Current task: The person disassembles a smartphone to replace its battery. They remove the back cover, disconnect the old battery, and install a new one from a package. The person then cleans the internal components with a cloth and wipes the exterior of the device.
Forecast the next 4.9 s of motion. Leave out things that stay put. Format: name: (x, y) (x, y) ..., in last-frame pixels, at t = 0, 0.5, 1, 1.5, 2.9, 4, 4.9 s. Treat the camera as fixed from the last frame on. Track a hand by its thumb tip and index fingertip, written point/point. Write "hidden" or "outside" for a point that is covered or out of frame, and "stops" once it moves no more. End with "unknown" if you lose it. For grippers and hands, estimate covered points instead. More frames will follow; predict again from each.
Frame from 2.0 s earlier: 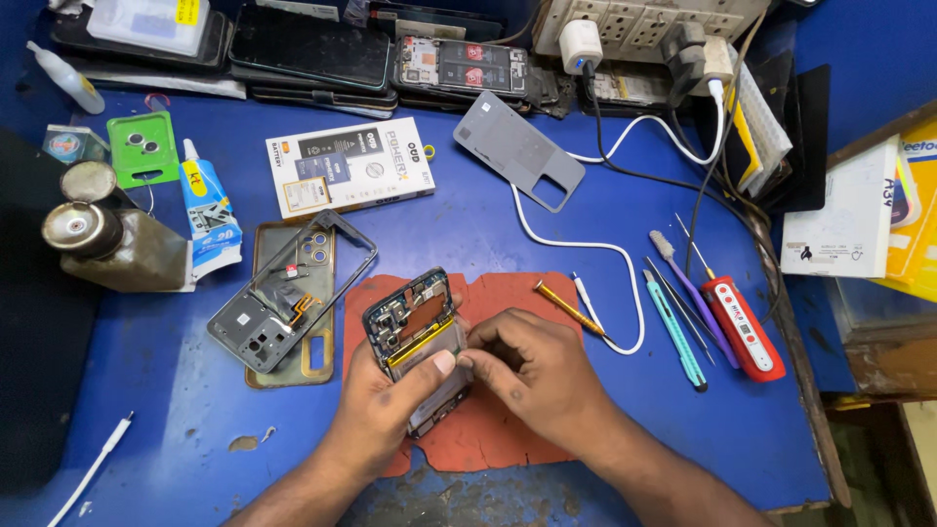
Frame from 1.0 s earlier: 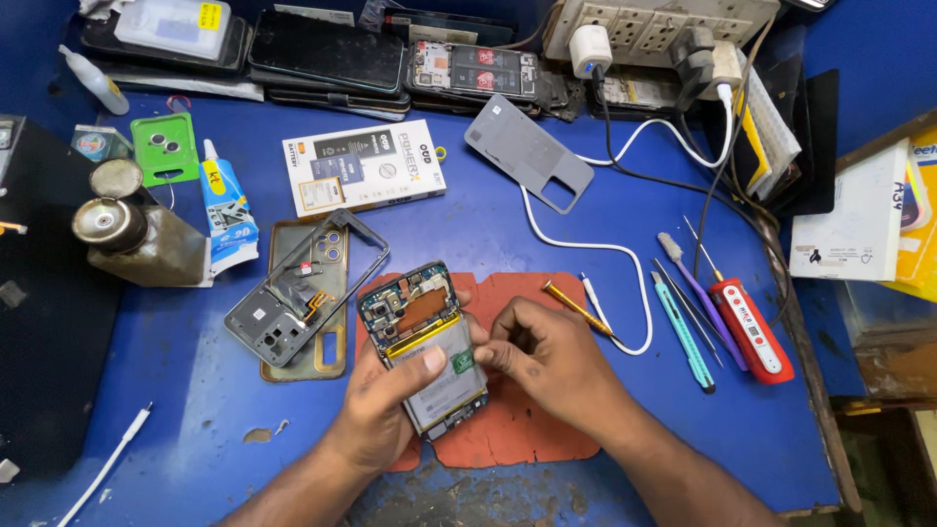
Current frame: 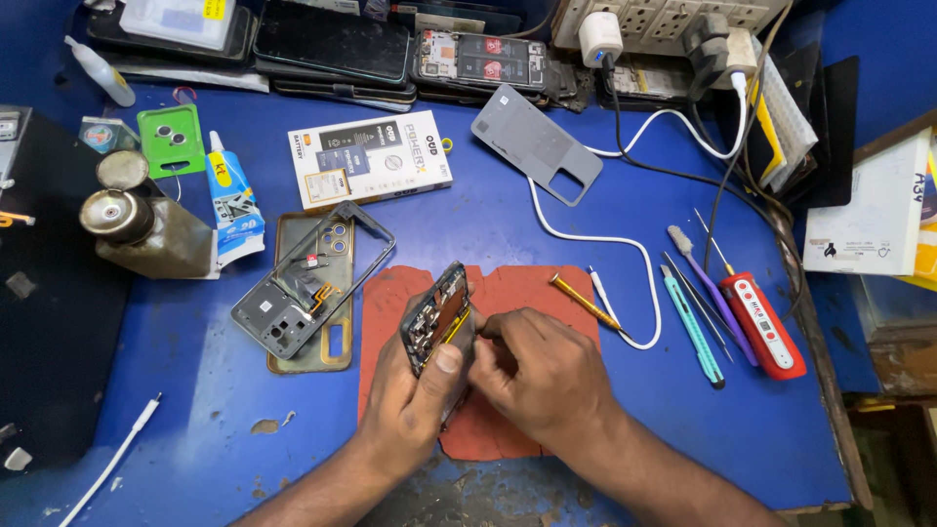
opened smartphone body: (438, 331) (436, 328) (442, 334) (445, 334) (458, 334) (422, 315) (431, 318)
old phone battery with dark green tab: (460, 359) (460, 358) (452, 361) (452, 370) (462, 396) (453, 400) (506, 360)
left hand: (448, 349)/(464, 311) (443, 336)/(468, 329) (403, 337)/(475, 333) (402, 338)/(477, 328) (421, 332)/(490, 327) (395, 353)/(435, 266) (487, 367)/(415, 273)
right hand: (476, 351)/(491, 331) (467, 361)/(488, 339) (465, 379)/(492, 349) (472, 365)/(502, 361) (499, 400)/(505, 407) (486, 434)/(515, 438) (505, 362)/(513, 346)

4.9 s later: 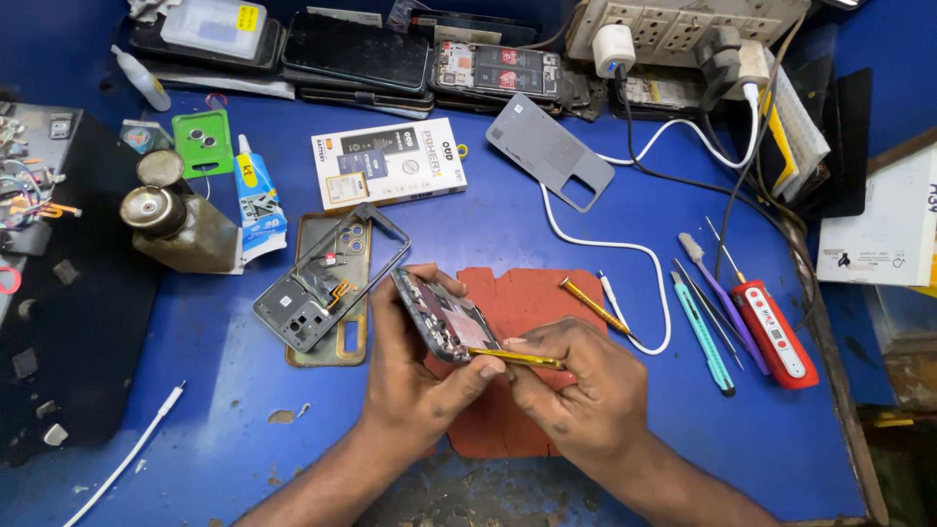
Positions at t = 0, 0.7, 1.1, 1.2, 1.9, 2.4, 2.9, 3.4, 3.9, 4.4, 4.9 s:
opened smartphone body: (444, 316) (440, 328) (425, 333) (424, 321) (431, 323) (481, 331) (464, 371) (476, 369) stops
old phone battery with dark green tab: (515, 360) (519, 371) (627, 317) (638, 289) (578, 332) (581, 328) (584, 324) (584, 324) (584, 324) (584, 324) (571, 324)
left hand: (497, 365)/(429, 273) (497, 370)/(416, 283) (435, 371)/(403, 258) (392, 337)/(411, 241) (445, 336)/(465, 264) (474, 343)/(433, 269) (404, 329)/(395, 291) (454, 398)/(464, 375) (438, 425)/(457, 394) (421, 375)/(443, 357) (437, 209)/(419, 119)
right hand: (514, 362)/(523, 346) (508, 362)/(534, 360) (610, 305)/(641, 302) (615, 285)/(632, 269) (550, 325)/(556, 265) (537, 334)/(527, 293) (514, 349)/(497, 326) (518, 397)/(504, 367) (537, 418)/(514, 394) (563, 408)/(537, 396) (576, 333)/(562, 319)

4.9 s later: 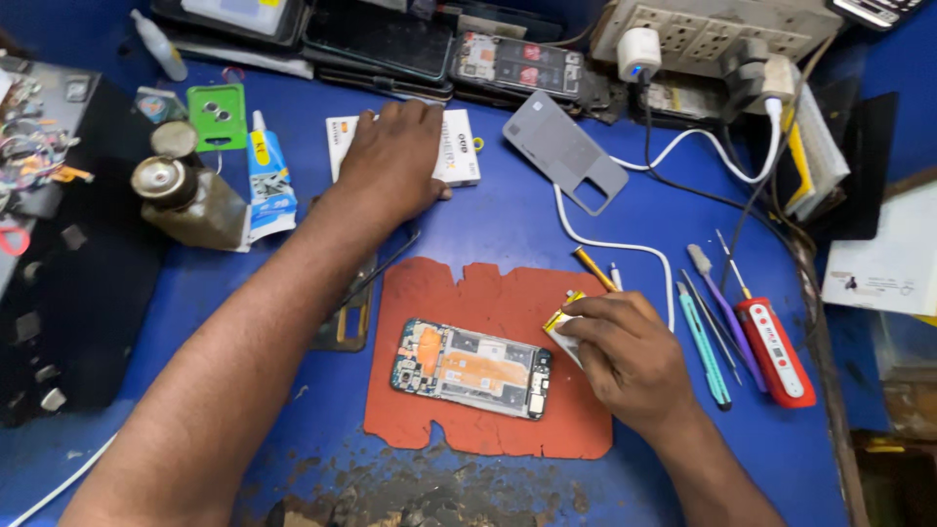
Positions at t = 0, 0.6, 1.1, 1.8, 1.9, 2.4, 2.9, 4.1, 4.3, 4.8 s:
old phone battery with dark green tab: (574, 328) (591, 338) stops
new OUD battery with bright green tab: hidden hidden hidden hidden hidden hidden hidden (583, 346) (566, 331) (538, 373)
white battery box: (406, 149) (521, 187) (606, 245) (456, 159) stops
yellow cardboard battery sleeve: hidden hidden (676, 284) (741, 293) (804, 307) (806, 247) (754, 258) (694, 278) stops
translucent logo-printed battery wrapper: hidden hidden hidden hidden (745, 296) (595, 339) (625, 343) (786, 333) (726, 247) (692, 211)
left hand: (447, 202)/(436, 109) (522, 253)/(593, 146) (564, 307)/(660, 202) (514, 220)/(557, 134) (588, 234)/(599, 160) (640, 271)/(601, 202) (602, 396)/(623, 357) (574, 332)/(587, 290) (551, 345)/(564, 275) (519, 375)/(533, 303)
right hand: (578, 337)/(566, 322) (595, 220)/(597, 228) (681, 285)/(684, 312) (847, 320)/(815, 312) (874, 317)/(851, 314) (926, 290)/(898, 319) (768, 318)/(795, 341) (868, 289)/(838, 287) (834, 283)/(859, 265) (555, 424)/(591, 342)

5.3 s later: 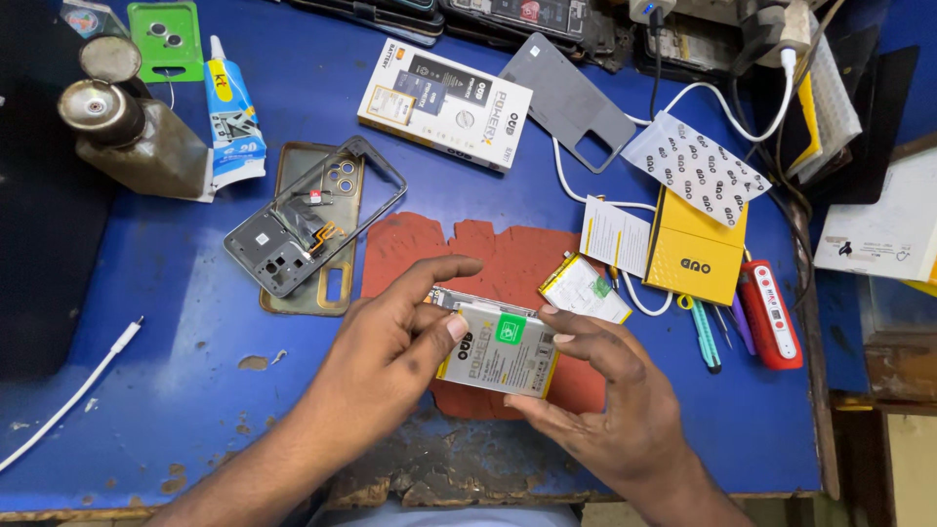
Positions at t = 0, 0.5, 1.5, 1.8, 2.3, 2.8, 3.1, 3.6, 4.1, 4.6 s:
new OUD battery with bright green tab: (498, 350) (491, 349) (490, 364) (493, 376) (486, 376) (634, 290) (491, 342) (476, 329) stops
left hand: (457, 327)/(472, 270) (452, 320)/(445, 323) (427, 368)/(445, 334) (413, 399)/(442, 358) (432, 327)/(433, 325) (446, 389)/(462, 345) (449, 424)/(464, 372) (452, 428)/(463, 376) (454, 431)/(460, 379) (454, 437)/(461, 385)
right hand: (510, 400)/(568, 339) (504, 405)/(564, 342) (513, 417)/(569, 340) (517, 427)/(564, 348) (504, 422)/(552, 360) (655, 305)/(649, 279) (524, 371)/(522, 353) (501, 371)/(492, 342) (501, 378)/(495, 349) (499, 377)/(494, 351)

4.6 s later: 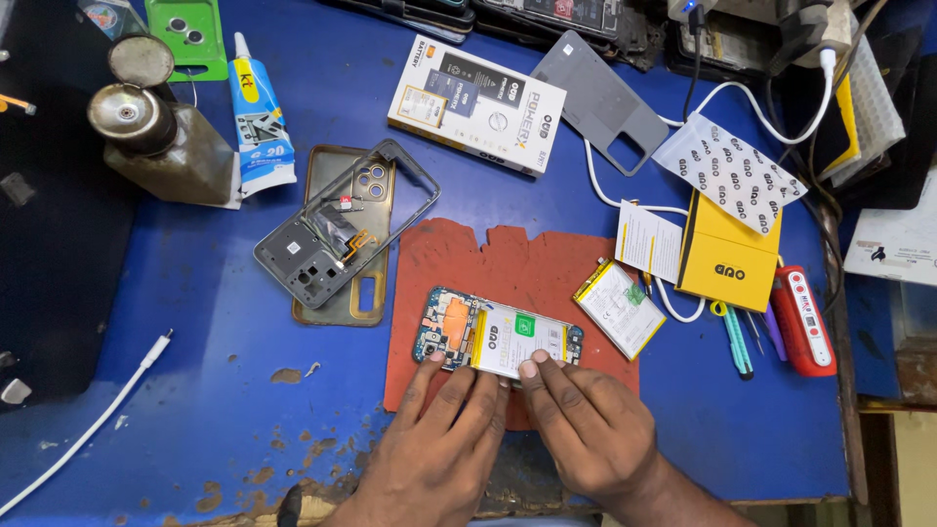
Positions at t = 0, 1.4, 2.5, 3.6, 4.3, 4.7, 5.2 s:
left hand: (488, 448)/(493, 394) (487, 445)/(494, 385) (478, 447)/(486, 394) (446, 398)/(446, 358) (478, 421)/(495, 366) (474, 423)/(489, 375) (474, 421)/(486, 377)
right hand: (536, 388)/(532, 361) (535, 393)/(524, 362) (522, 406)/(522, 363) (609, 369)/(596, 346) (550, 376)/(544, 353) (541, 400)/(540, 380) (843, 312)/(848, 305)

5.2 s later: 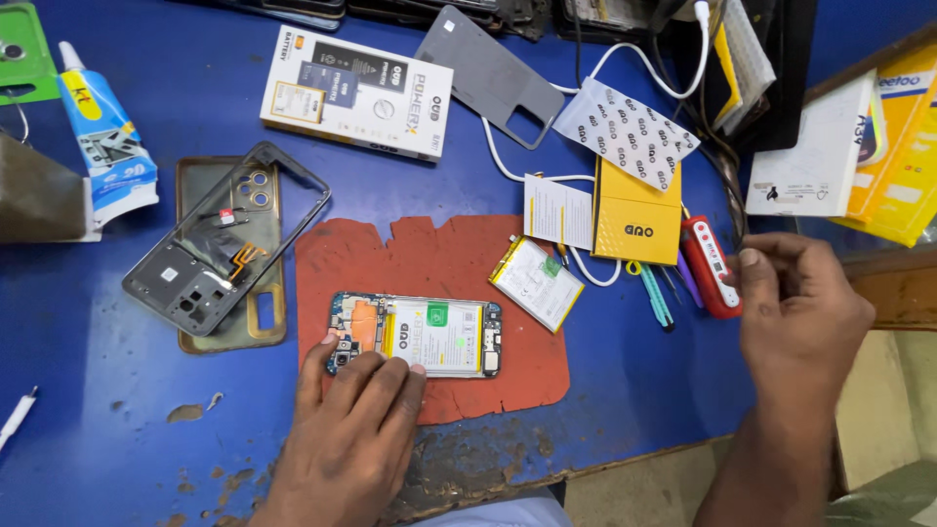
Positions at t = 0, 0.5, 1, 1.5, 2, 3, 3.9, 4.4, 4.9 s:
teal utility knife: (656, 296) (656, 296) (644, 259) (649, 369) (585, 340) (563, 384) (502, 440) (490, 445) hidden
left hand: (407, 418)/(413, 371) (406, 418)/(412, 370) (406, 420)/(413, 370) (413, 428)/(422, 377) (413, 427)/(428, 377) (416, 431)/(437, 379) (414, 433)/(433, 377) (408, 424)/(420, 370) (427, 375)/(447, 294)
right hand: (739, 251)/(743, 243) (673, 255)/(680, 235) (651, 281)/(656, 251) (673, 359)/(659, 321) (567, 354)/(558, 339) (528, 390)/(526, 379) (495, 441)/(500, 429) (480, 433)/(489, 428) (476, 431)/(489, 427)

